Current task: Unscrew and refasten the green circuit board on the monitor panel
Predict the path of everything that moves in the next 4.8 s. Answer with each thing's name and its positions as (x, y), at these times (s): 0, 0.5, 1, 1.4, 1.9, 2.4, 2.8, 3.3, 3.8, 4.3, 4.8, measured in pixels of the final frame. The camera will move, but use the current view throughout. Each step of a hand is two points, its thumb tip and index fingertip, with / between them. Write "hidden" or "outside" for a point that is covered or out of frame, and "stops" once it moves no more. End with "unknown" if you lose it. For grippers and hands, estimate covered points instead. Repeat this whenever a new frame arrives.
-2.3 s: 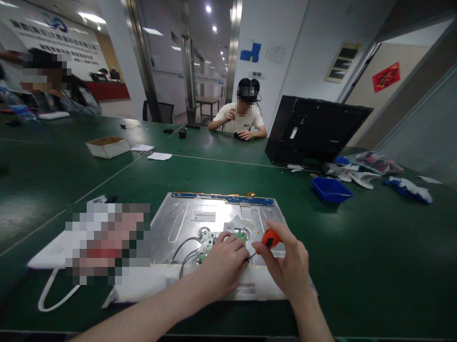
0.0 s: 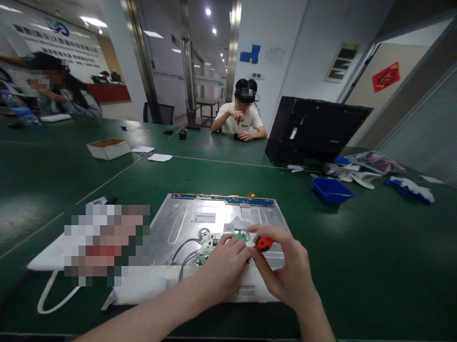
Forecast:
right hand: (257, 249)/(255, 233) (259, 244)/(251, 225) (261, 246)/(252, 224) (261, 249)/(252, 228) (261, 249)/(252, 228) (260, 245)/(260, 222) (255, 245)/(258, 226) (260, 247)/(257, 229) (257, 246)/(252, 228) (261, 246)/(254, 224) (256, 244)/(254, 224)

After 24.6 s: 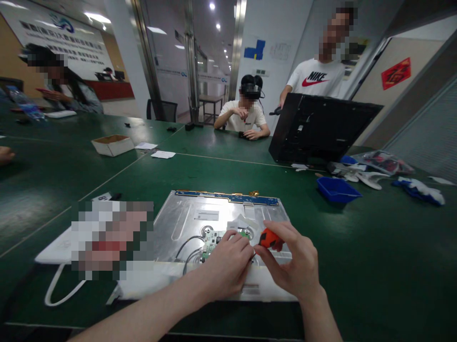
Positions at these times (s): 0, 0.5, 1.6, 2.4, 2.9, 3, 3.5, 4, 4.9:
right hand: (261, 245)/(263, 226) (263, 243)/(265, 228) (258, 244)/(263, 228) (263, 246)/(264, 230) (264, 243)/(261, 230) (266, 242)/(260, 227) (263, 244)/(265, 227) (262, 246)/(269, 232) (264, 245)/(274, 229)

